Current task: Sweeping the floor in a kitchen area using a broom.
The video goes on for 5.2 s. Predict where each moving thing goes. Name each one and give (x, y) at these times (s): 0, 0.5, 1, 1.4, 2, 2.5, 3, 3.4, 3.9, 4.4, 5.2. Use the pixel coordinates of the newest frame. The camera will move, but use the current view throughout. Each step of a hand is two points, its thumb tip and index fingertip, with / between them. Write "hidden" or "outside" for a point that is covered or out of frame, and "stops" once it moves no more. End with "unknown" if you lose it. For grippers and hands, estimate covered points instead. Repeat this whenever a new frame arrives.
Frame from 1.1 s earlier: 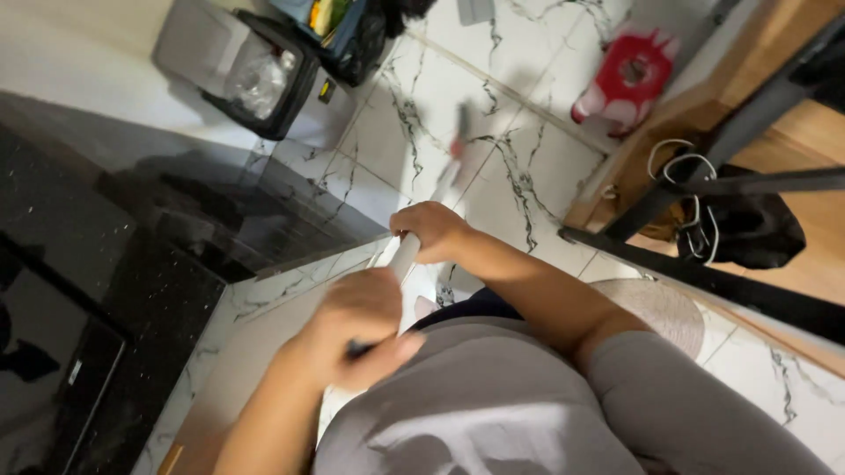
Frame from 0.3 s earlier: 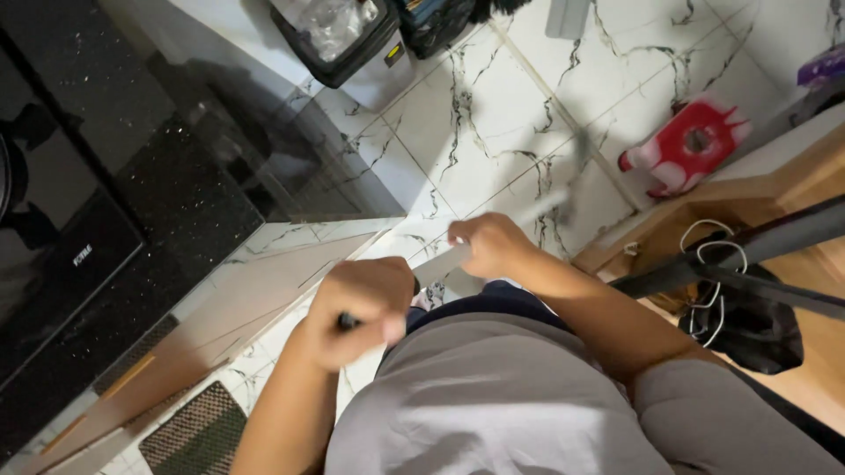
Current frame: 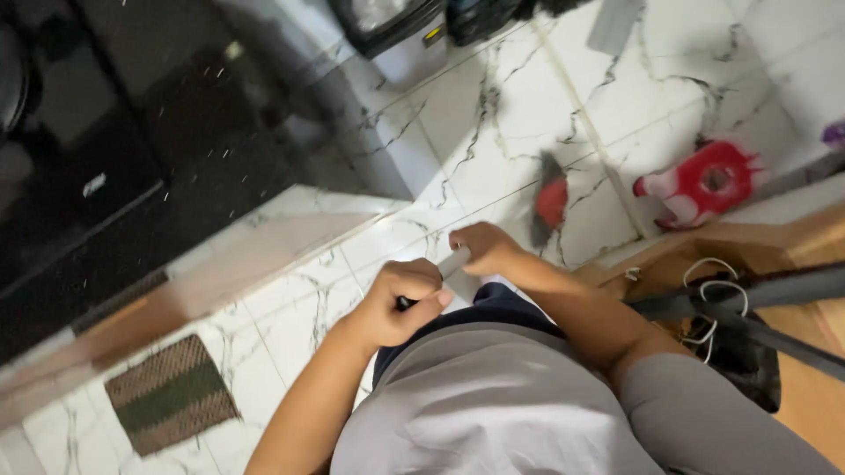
red and grey broom with a pale handle: (456, 261) (331, 328) (373, 327) (372, 334) (399, 349) (443, 249) (481, 272) (520, 192) (404, 104) (412, 66) (374, 58)
left hand: (448, 298)/(420, 312) outside (325, 474)/(314, 464) outside outside (409, 381)/(384, 377) (499, 320)/(462, 330) (514, 394)/(509, 388) (402, 222)/(351, 218) (389, 129)/(357, 150) (380, 65)/(343, 112)
right hand: (461, 267)/(459, 254) (354, 374)/(349, 372) (385, 342)/(378, 342) (366, 373)/(372, 363) (423, 311)/(414, 307) (412, 267)/(411, 259) (467, 272)/(461, 257) (490, 243)/(485, 229) (413, 177)/(404, 158) (409, 142)/(411, 135) (396, 158)/(384, 147)

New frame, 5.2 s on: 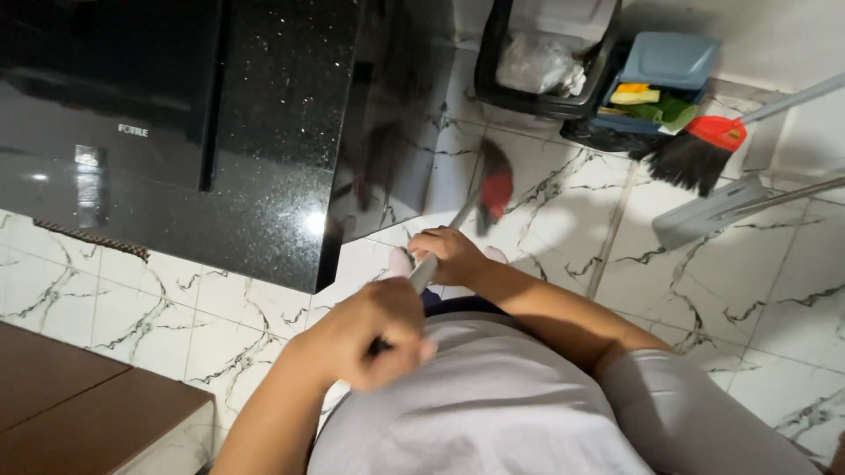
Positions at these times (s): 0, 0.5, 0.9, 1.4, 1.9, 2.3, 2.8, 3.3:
red and grey broom with a pale handle: (458, 223) (430, 271) (473, 250) (494, 232) outside outside outside outside
left hand: (432, 354)/(375, 357) (408, 333)/(365, 346) (379, 396)/(326, 391) (408, 375)/(445, 274) (464, 260)/(471, 242) (472, 258)/(478, 245) (462, 258)/(467, 246) (468, 242)/(473, 232)
right hand: (416, 273)/(413, 256) (430, 264)/(422, 255) (426, 273)/(419, 267) (503, 241)/(489, 205) outside outside outside outside

